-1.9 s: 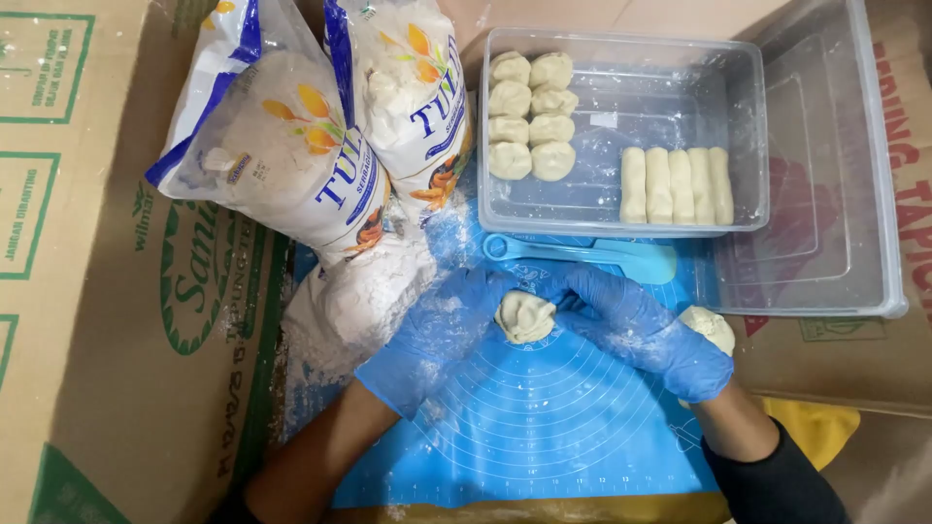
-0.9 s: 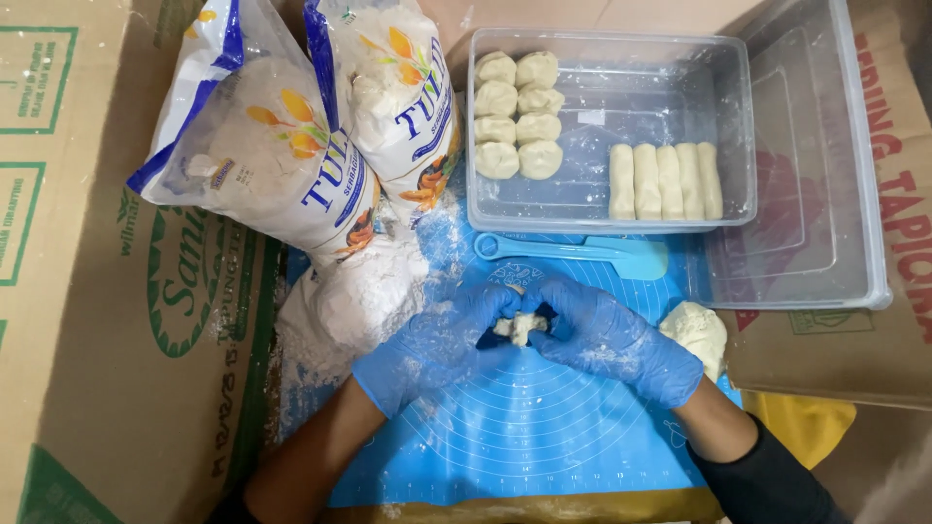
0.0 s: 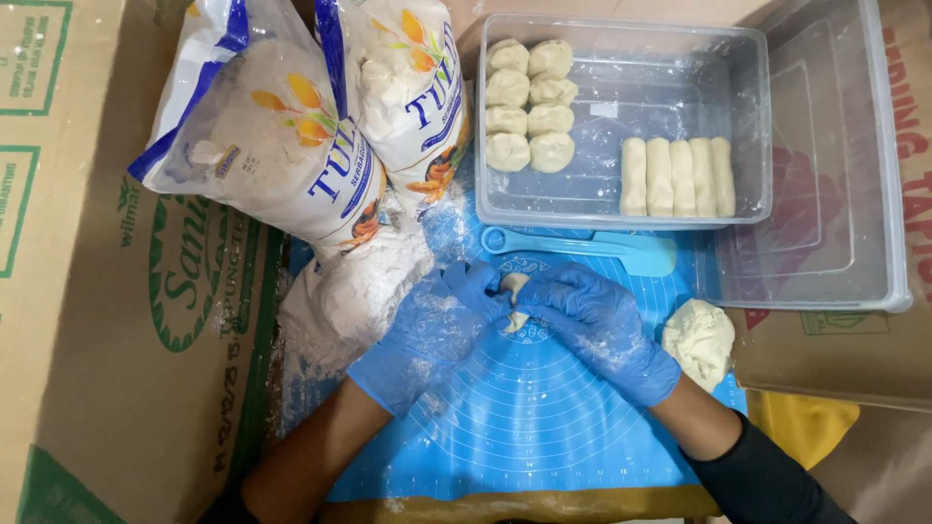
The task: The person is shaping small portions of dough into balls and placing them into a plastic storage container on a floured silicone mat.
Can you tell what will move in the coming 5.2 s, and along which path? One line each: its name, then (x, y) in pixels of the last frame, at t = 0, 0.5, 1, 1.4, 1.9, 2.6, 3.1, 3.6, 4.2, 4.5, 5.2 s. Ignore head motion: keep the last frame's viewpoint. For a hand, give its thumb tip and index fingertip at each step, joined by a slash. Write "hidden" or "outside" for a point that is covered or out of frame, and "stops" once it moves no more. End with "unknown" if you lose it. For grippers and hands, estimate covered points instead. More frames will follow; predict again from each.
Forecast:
small piece of pale dough: (514, 300) (519, 308) (530, 312) (521, 307) (537, 302) (523, 293) (527, 310) (531, 308) (518, 310) stops
left hand: (494, 301)/(488, 281) (489, 301)/(484, 281) (497, 305)/(497, 284) (496, 305)/(498, 286) (501, 319)/(507, 303) (507, 305)/(520, 294) (512, 312)/(518, 309) (525, 320)/(529, 333) (493, 309)/(489, 296) (502, 280)/(508, 280) (505, 277)/(508, 275)
right hand: (519, 306)/(515, 293) (533, 309)/(526, 306) (519, 306)/(510, 280) (519, 312)/(516, 311) (559, 286)/(553, 268) (518, 328)/(509, 330) (534, 320)/(540, 300) (539, 290)/(555, 307) (531, 310)/(527, 301) (543, 315)/(537, 303) (531, 308)/(522, 282)

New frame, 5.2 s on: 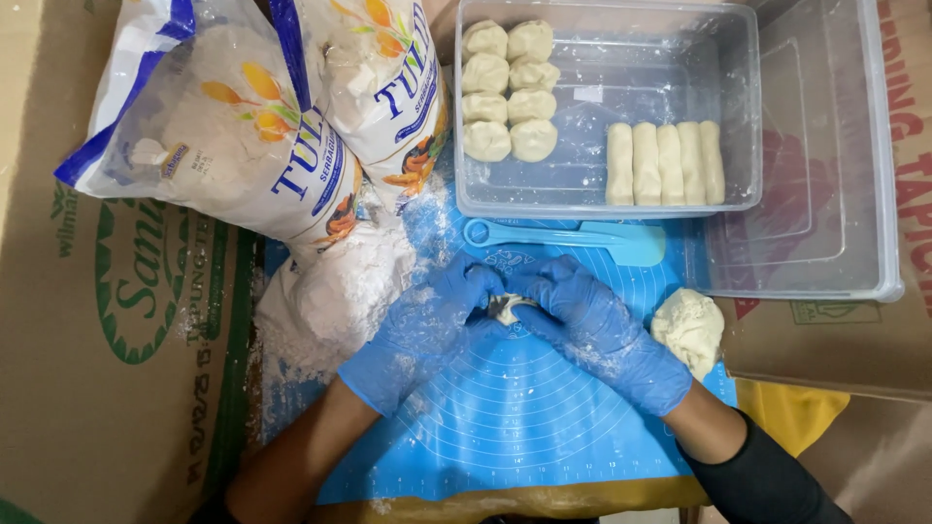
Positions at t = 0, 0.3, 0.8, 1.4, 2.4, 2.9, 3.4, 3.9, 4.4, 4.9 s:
small piece of pale dough: (508, 309) (511, 309) (516, 301) (500, 303) (520, 308) (513, 308) (502, 303) (509, 312) (510, 297) (484, 294)
left hand: (490, 280)/(494, 276) (490, 282)/(493, 278) (492, 282)/(493, 276) (477, 284)/(476, 277) (495, 302)/(490, 294) (497, 301)/(491, 292) (483, 293)/(476, 284) (495, 305)/(488, 296) (482, 297)/(474, 288) (480, 288)/(465, 256)
right hand: (518, 311)/(508, 284) (512, 307)/(501, 294) (524, 309)/(521, 283) (508, 311)/(503, 306) (535, 280)/(514, 269) (518, 346)/(523, 325) (513, 313)/(514, 306) (510, 316)/(511, 314) (516, 306)/(525, 278) (498, 299)/(489, 266)

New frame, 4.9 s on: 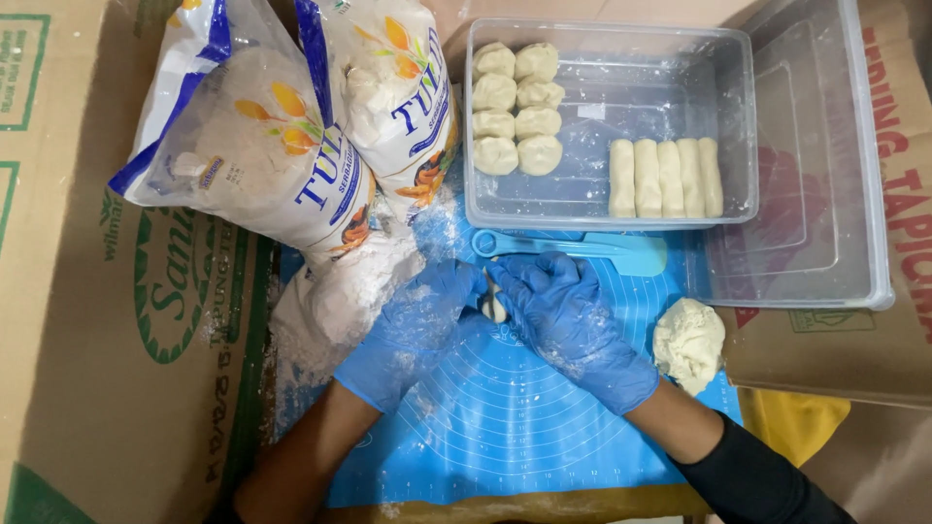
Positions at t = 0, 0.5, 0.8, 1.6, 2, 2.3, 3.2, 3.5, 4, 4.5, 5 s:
small piece of pale dough: (494, 303) (500, 288) (508, 306) (516, 320) (505, 323) (522, 323) (508, 330) (524, 315) (515, 326) stops
left hand: (489, 296)/(475, 265) (504, 278)/(486, 269) (480, 283)/(464, 273) (463, 287)/(445, 278) (453, 286)/(438, 283) (480, 310)/(477, 313) (501, 341)/(505, 317) (513, 353)/(514, 325) (509, 335)/(510, 316) (494, 318)/(492, 309) (502, 343)/(513, 315)
right hand: (508, 307)/(499, 275) (509, 310)/(503, 280) (507, 348)/(495, 348) (528, 327)/(518, 318) (513, 324)/(509, 317) (532, 329)/(517, 324) (513, 346)/(508, 323) (525, 317)/(528, 305) (511, 324)/(513, 309) (519, 331)/(512, 315) (515, 313)/(510, 292)

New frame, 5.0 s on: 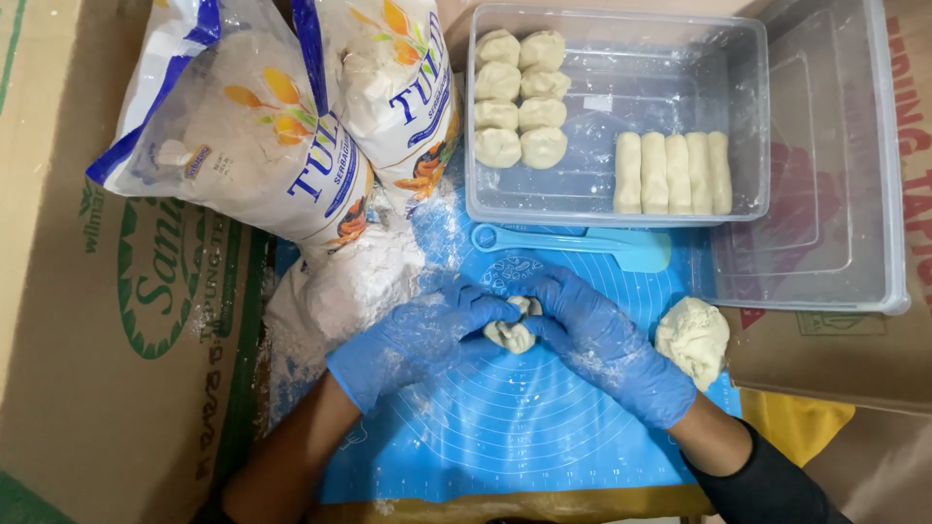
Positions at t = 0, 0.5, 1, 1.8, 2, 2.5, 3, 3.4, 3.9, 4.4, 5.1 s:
small piece of pale dough: (513, 326) (526, 329) (514, 322) (519, 331) (518, 328) (526, 327) (521, 341) (519, 332) (526, 340) (528, 336) (539, 308)
left hand: (503, 344)/(515, 315) (520, 322)/(518, 306) (498, 312)/(502, 300) (504, 335)/(505, 312) (505, 324)/(496, 307) (508, 342)/(510, 329) (521, 347)/(514, 328) (509, 340)/(514, 320) (522, 327)/(530, 302) (495, 294)/(494, 270) (418, 238)/(405, 223)
right hand: (517, 313)/(512, 292) (522, 311)/(516, 295) (512, 354)/(502, 342) (527, 335)/(518, 320) (523, 351)/(518, 345) (524, 352)/(518, 339) (526, 342)/(517, 326) (535, 338)/(537, 351) (534, 331)/(531, 326) (529, 346)/(510, 310) (533, 317)/(526, 287)

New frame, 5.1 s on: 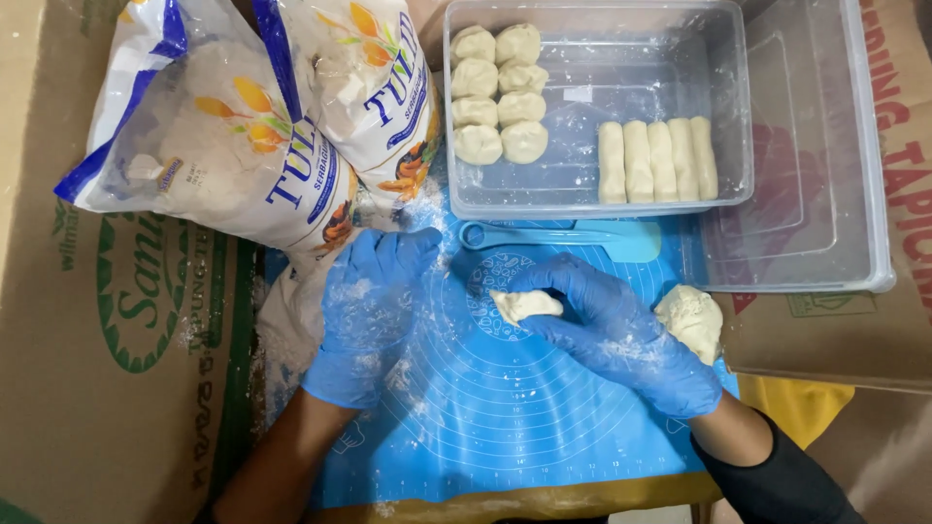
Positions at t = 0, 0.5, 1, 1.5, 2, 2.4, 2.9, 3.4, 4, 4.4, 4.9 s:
small piece of pale dough: (526, 306) (443, 255) (508, 290) (521, 312) (515, 318) (516, 308) (520, 301) (518, 303) (518, 298) (511, 304) (521, 310)
left hand: (404, 241)/(390, 228) (403, 234)/(389, 226) (460, 252)/(419, 251) (482, 291)/(495, 267) (518, 343)/(509, 291) (522, 342)/(520, 295) (507, 311)/(503, 278) (501, 309)/(498, 281) (511, 334)/(491, 268) (503, 305)/(504, 285) (514, 305)/(512, 272)
right hand: (521, 315)/(512, 285) (437, 266)/(430, 249) (515, 307)/(490, 270) (538, 308)/(517, 291) (520, 305)/(516, 306) (519, 319)/(514, 295) (519, 292)/(517, 286) (529, 298)/(511, 279) (518, 287)/(509, 260) (512, 328)/(506, 319) (504, 331)/(497, 278)

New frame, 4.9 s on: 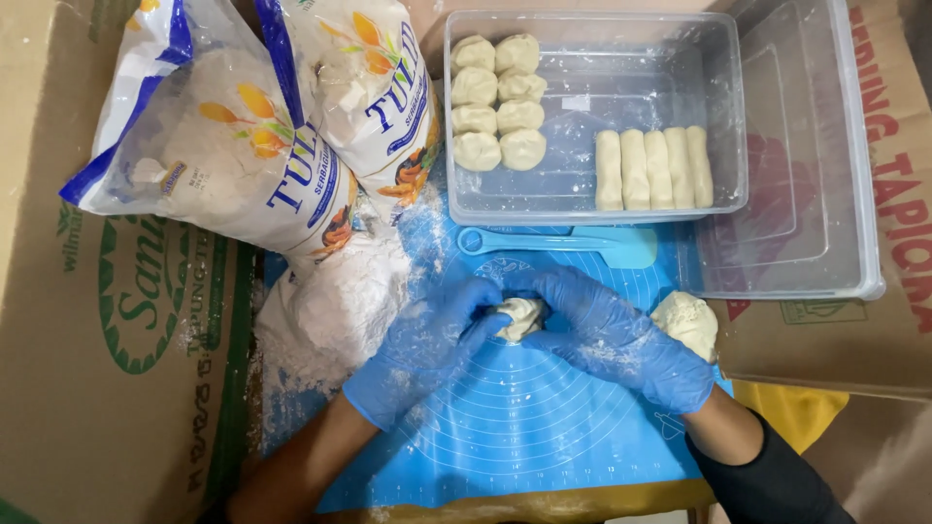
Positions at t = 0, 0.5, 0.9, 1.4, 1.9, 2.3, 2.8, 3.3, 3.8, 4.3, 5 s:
small piece of pale dough: (517, 317) (509, 299) (527, 310) (574, 329) (524, 296) (574, 326) (562, 274) (572, 301) (550, 286) (537, 277) (533, 277)
left hand: (510, 312)/(509, 280) (498, 308)/(486, 283) (502, 317)/(506, 294) (504, 328)/(510, 306) (474, 390)/(488, 392) (522, 337)/(525, 308) (524, 333)/(516, 271) (528, 337)/(519, 276) (524, 337)/(528, 285) (495, 351)/(506, 359) (523, 332)/(499, 264)
right hand: (499, 338)/(493, 285) (523, 310)/(509, 273) (500, 323)/(495, 267) (580, 259)/(575, 333) (547, 281)/(513, 255) (567, 246)/(572, 309) (582, 237)/(529, 245) (577, 259)/(550, 288) (549, 262)/(528, 251) (525, 269)/(517, 245) (523, 287)/(514, 255)

